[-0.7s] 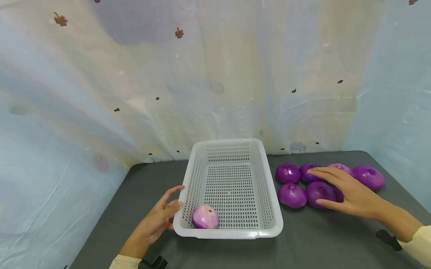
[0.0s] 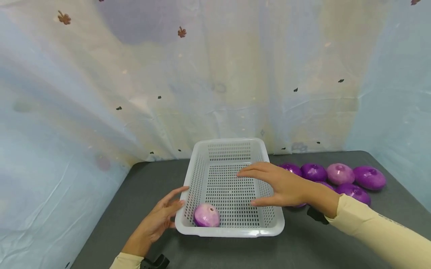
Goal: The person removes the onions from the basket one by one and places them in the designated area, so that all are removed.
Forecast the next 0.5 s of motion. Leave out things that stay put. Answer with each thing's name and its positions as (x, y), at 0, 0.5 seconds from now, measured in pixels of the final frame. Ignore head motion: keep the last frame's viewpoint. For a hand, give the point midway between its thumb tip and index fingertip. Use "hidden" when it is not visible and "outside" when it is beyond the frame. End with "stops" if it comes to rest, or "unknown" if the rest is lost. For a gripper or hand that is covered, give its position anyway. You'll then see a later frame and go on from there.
right hand: (242, 192) (213, 198)

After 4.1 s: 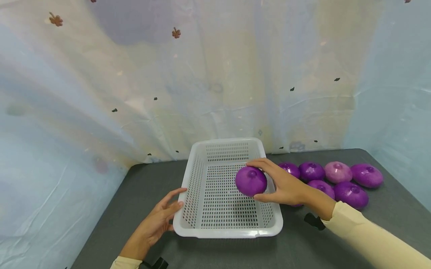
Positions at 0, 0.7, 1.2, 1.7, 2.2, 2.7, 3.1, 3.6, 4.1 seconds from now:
purple onion with a pale underside: (251, 182) (281, 191) (292, 194) (299, 194) (325, 192) (347, 186) (366, 184) (378, 185) (380, 192)
right hand: (247, 182) (281, 192) (292, 195) (302, 194) (322, 193) (344, 183) (367, 179) (379, 180) (378, 186)

